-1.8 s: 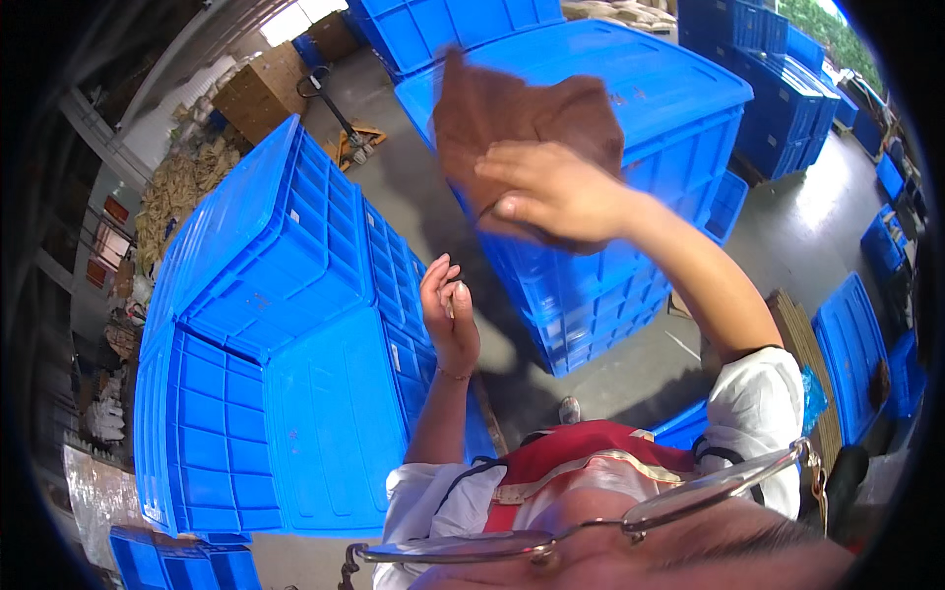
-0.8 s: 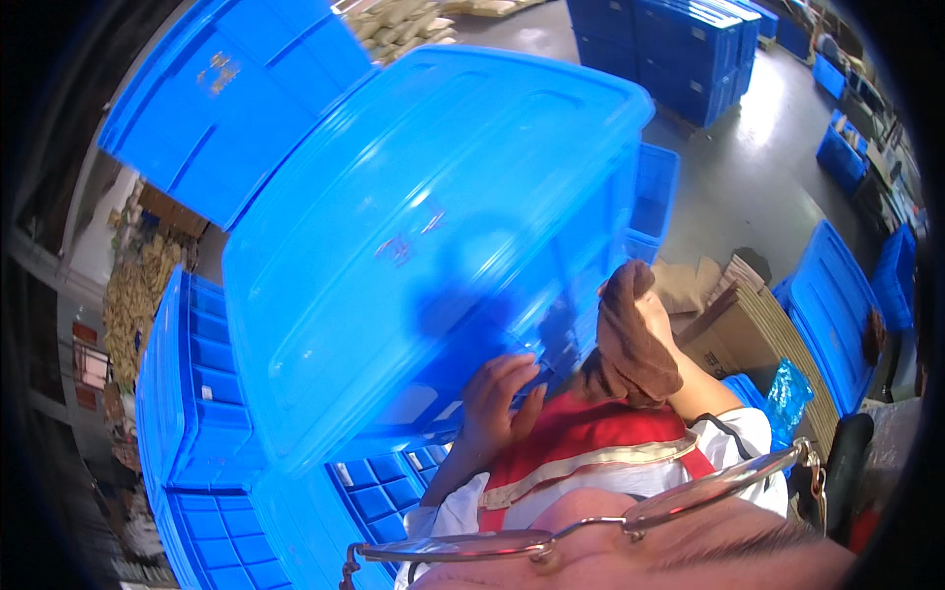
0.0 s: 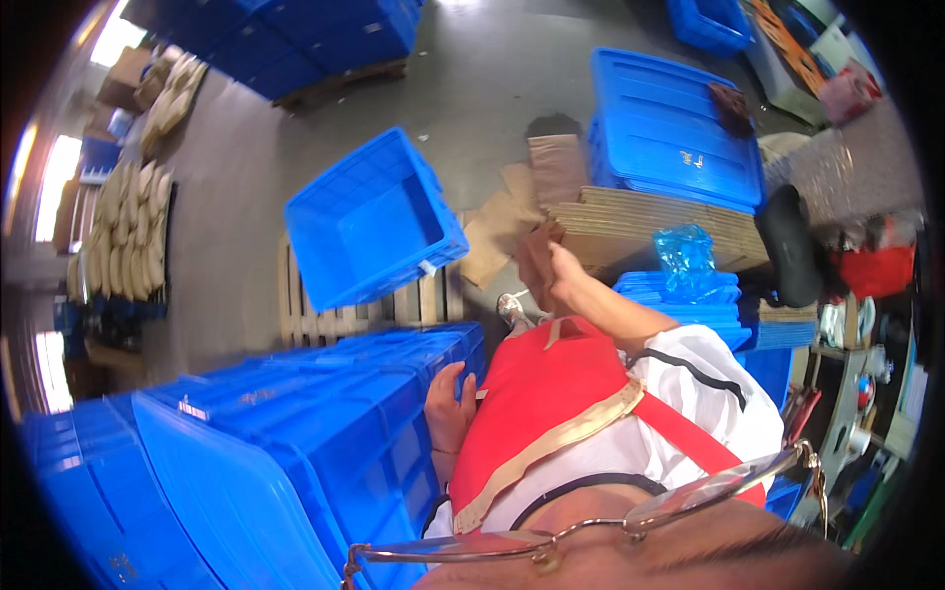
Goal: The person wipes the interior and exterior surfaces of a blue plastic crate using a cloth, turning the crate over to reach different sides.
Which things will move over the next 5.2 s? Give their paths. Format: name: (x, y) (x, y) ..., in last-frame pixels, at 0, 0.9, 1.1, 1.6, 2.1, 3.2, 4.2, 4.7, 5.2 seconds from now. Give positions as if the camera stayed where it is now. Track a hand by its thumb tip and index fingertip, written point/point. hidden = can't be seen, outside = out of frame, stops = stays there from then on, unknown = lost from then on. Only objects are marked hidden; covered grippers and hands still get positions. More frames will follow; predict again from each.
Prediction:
brown cloth: (537, 263) (467, 139) (472, 78) (371, 140) (408, 203) (327, 288) (389, 150) (390, 174) (328, 196)
open blue plastic crate: (374, 221) (374, 221) (374, 221) (374, 221) (374, 221) (351, 244) (356, 239) stops
left hand: (471, 378)/(461, 366) (425, 255)/(419, 253) (429, 224)/(420, 224) (412, 259)/(406, 263) (459, 261)/(464, 268) (418, 279)/(426, 289) (425, 280)/(436, 287) stops
right hand: (540, 242)/(533, 247) (485, 111)/(468, 120) (472, 79)/(450, 82) (358, 111)/(352, 125) (412, 206)/(412, 211) (316, 286)/(316, 282) (376, 144)/(366, 149) (395, 172)/(388, 177) (343, 184)/(340, 199)

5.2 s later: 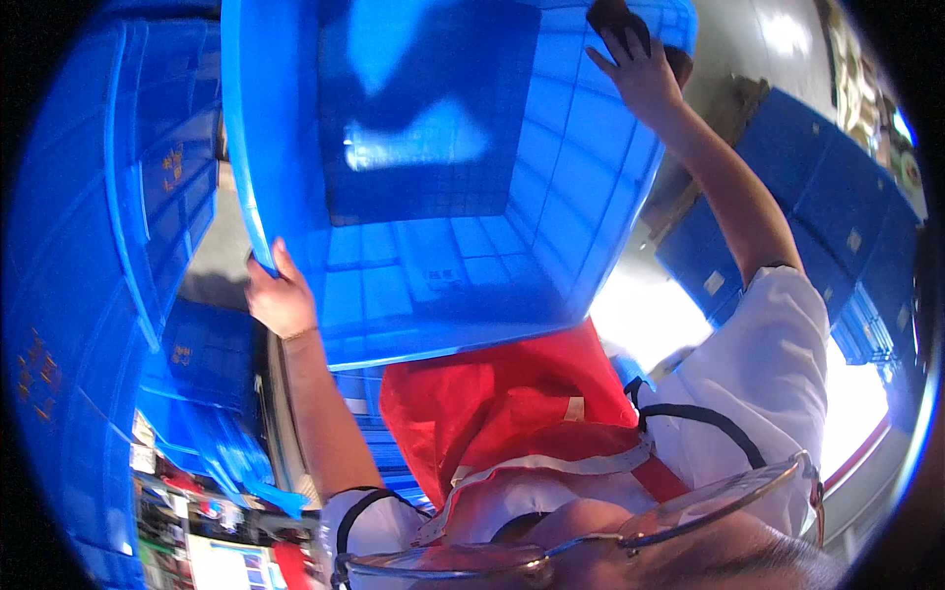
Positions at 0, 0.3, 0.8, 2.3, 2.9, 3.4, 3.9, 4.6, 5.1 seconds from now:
brown cloth: (632, 35) (549, 260) (558, 171) (590, 86) (641, 39) hidden hidden (563, 238) (577, 250)
open blue plastic crate: (436, 162) (465, 209) (462, 191) (490, 156) (434, 145) (443, 118) (443, 224) (414, 223) (408, 251)
left hand: (279, 241)/(263, 253) (269, 233)/(249, 242) (528, 329)/(506, 318) (544, 309)/(548, 304) (498, 320)/(491, 321) (589, 213)/(549, 210) (539, 248)/(475, 279) (493, 294)/(475, 287) (494, 310)/(477, 304)
right hand: (627, 83)/(602, 47) (572, 291)/(556, 281) (572, 192)/(554, 176) (609, 114)/(595, 106) (672, 51)/(646, 47) (637, 181)/(624, 156) (573, 302)/(559, 271) (566, 251)/(557, 243) (539, 237)/(531, 229)

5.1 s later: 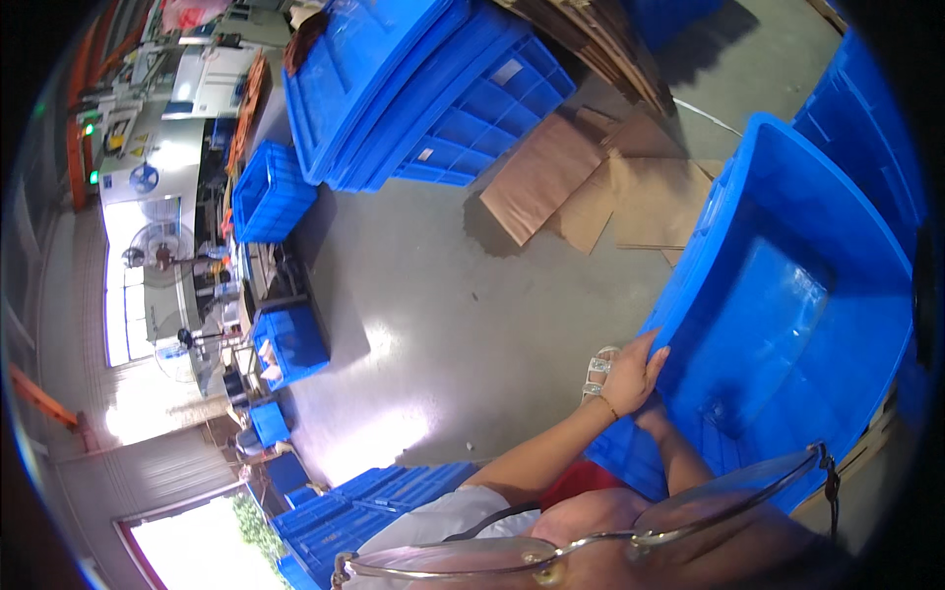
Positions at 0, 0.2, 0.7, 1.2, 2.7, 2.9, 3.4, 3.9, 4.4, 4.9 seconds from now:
brown cloth: (619, 433) (619, 441) (697, 422) (605, 410) hidden hidden (727, 485) (605, 414) (741, 502) (621, 405)
open blue plastic crate: (768, 317) (755, 326) (786, 330) (782, 340) (778, 390) (764, 377) (750, 358) (772, 386) (767, 389) (734, 392)
left hand: (664, 350)/(660, 329) (657, 356)/(652, 334) (668, 353)/(663, 331) (642, 344)/(635, 325) (685, 298)/(686, 247) (622, 340)/(593, 299) (603, 401)/(598, 375) (657, 350)/(634, 321) (653, 344)/(627, 321) (633, 324)/(618, 322)
right hand: (625, 393)/(625, 384) (598, 448)/(597, 436) (676, 418)/(679, 411) (593, 428)/(597, 424) (636, 460)/(653, 454) (599, 439)/(618, 428) (686, 493)/(705, 487) (610, 437)/(615, 433) (707, 486)/(714, 480) (616, 419)/(615, 414)

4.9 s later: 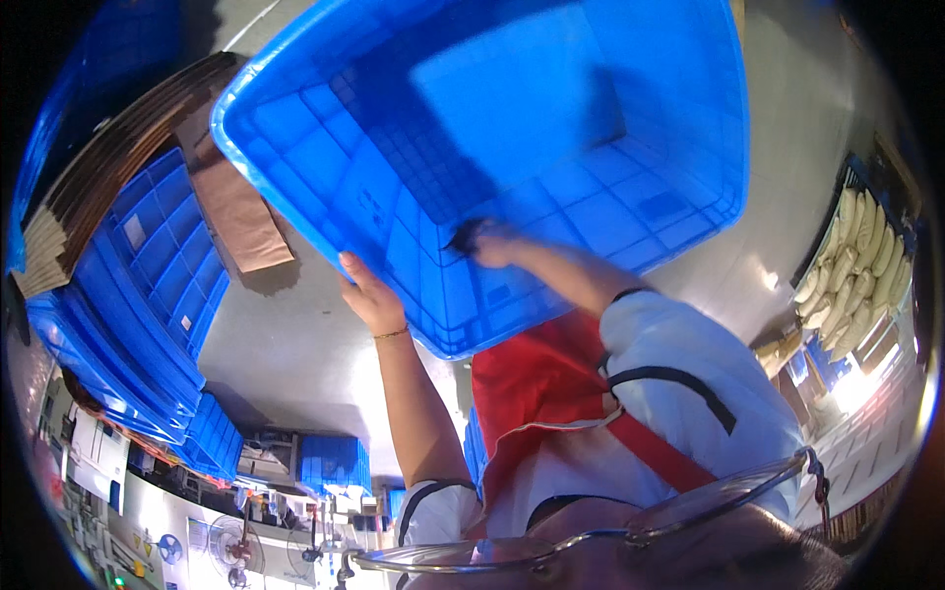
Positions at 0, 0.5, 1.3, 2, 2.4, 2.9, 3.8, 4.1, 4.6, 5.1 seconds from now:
brown cloth: (468, 237) (500, 263) (622, 8) (399, 107) (360, 73) (391, 137) (462, 16) outside (505, 5) (402, 41)
open blue plastic crate: (495, 147) (492, 147) (490, 128) (444, 123) (388, 116) (421, 103) (456, 109) (461, 102) (461, 107) (474, 108)
left hand: (334, 262)/(343, 256) (337, 253)/(348, 255) (335, 258)/(341, 262) (283, 206)/(290, 201) (294, 219)/(285, 213) (299, 221)/(290, 220) (282, 233)/(262, 245) (286, 232)/(262, 246) (284, 239)/(258, 255) (287, 229)/(260, 240)
right hand: (478, 251)/(476, 246) (534, 290)/(522, 278) (645, 50)/(633, 30) (440, 156)/(425, 136) (355, 107)/(340, 83) (399, 150)/(384, 140) (456, 39)/(456, 27) (492, 23)/(499, 14) (498, 14)/(505, 2) (407, 66)/(404, 52)

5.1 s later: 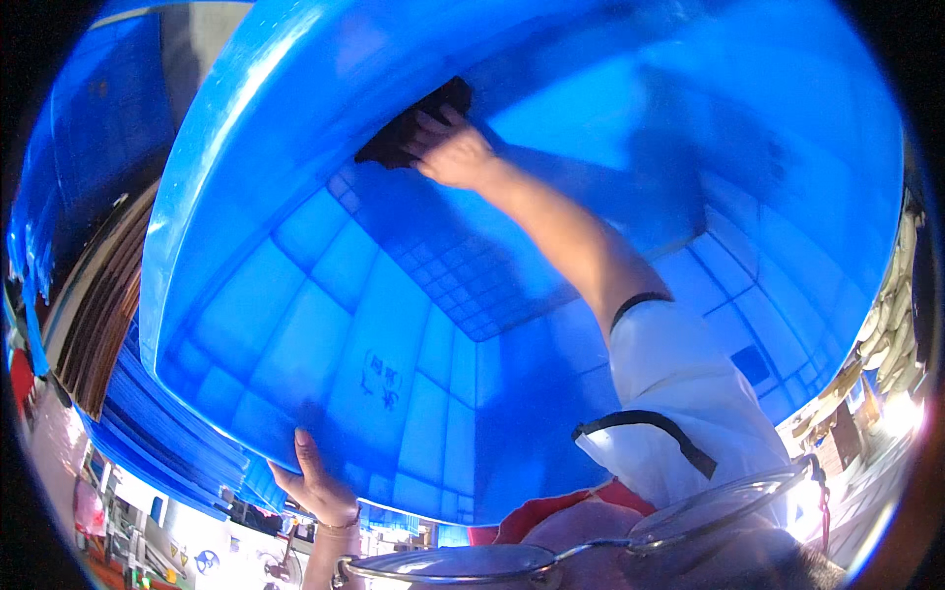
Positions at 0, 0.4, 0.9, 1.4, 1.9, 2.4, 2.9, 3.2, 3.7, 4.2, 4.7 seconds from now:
brown cloth: (413, 125) (593, 32) (651, 139) (613, 58) (610, 41) (541, 90) (600, 118) (621, 107) (414, 231) (547, 271) (550, 262)
open blue plastic crate: (509, 236) (522, 224) (531, 219) (534, 217) (518, 212) (516, 217) (526, 221) (515, 225) (477, 279) (462, 309) (441, 346)
left hand: (293, 434)/(272, 423) (285, 444)/(264, 438) (297, 434)/(271, 428) (294, 433)/(270, 436) (294, 443)/(271, 442) (292, 440)/(272, 434) (291, 438)/(274, 427) (293, 443)/(272, 430) (298, 445)/(271, 428) (300, 439)/(272, 426) (304, 434)/(281, 417)
right hand: (423, 160)/(418, 139) (568, 46)/(587, 30) (625, 139)/(659, 120) (593, 78)/(625, 55) (588, 50)/(597, 22) (500, 133)/(509, 101) (541, 142)/(557, 110) (596, 134)/(598, 102) (428, 271)/(404, 257) (575, 289)/(550, 299) (582, 288)/(561, 295)

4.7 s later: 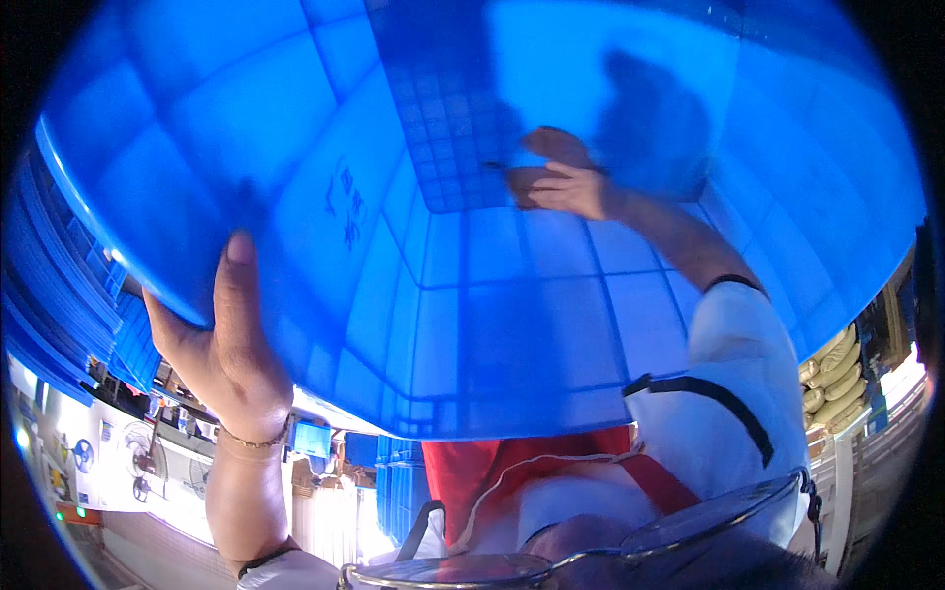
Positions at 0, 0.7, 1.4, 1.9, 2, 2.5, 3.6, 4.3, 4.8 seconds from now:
brown cloth: (543, 165) (464, 171) (438, 168) (672, 130) (696, 116) (647, 180) (580, 203) (571, 164) (587, 202)
open blue plastic crate: (509, 162) (482, 175) (548, 144) (546, 147) (556, 146) (584, 142) (673, 184) (673, 245) (625, 236)
left hand: (228, 243)/(190, 216) (241, 232)/(194, 195) (204, 269)/(170, 244) (191, 320)/(168, 289) (181, 284)/(165, 254) (185, 263)/(163, 236) unknown
right hand: (564, 204)/(540, 201) (489, 208)/(467, 204) (458, 212)/(436, 208) (651, 144)/(664, 116) (677, 113)/(703, 95) (674, 174)/(693, 177) (601, 209)/(612, 212) (576, 197)/(587, 165) (600, 224)/(593, 217)

